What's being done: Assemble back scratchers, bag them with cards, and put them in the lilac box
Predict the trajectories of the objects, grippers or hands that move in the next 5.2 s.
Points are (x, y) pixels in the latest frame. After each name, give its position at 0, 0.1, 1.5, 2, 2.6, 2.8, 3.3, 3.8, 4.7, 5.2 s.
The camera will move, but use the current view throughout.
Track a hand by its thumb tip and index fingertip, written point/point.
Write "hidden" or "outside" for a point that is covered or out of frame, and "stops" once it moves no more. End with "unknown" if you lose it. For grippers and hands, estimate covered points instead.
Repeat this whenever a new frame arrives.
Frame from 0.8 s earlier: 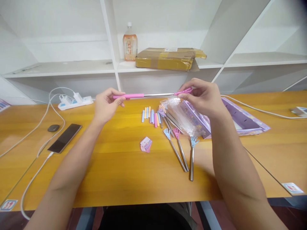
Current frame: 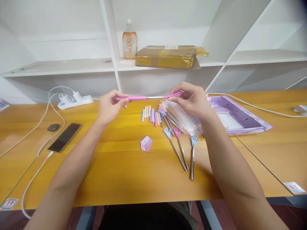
pink telescopic back scratcher: (150, 97) (149, 97) (145, 98) (146, 104) (146, 93) (149, 87) (149, 89) (153, 90) (153, 90) (145, 103)
left hand: (130, 99)/(126, 98) (131, 99)/(127, 98) (128, 96)/(124, 100) (131, 108)/(131, 107) (112, 96)/(109, 98) (98, 91)/(94, 93) (95, 89)/(95, 90) (107, 96)/(109, 96) (102, 98)/(104, 102) (123, 108)/(124, 113)
right hand: (167, 98)/(169, 97) (166, 98)/(168, 98) (165, 106)/(167, 97) (163, 101)/(165, 104) (184, 88)/(184, 91) (208, 82)/(209, 86) (208, 90)/(207, 90) (200, 87)/(199, 89) (202, 82)/(200, 87) (166, 98)/(164, 103)

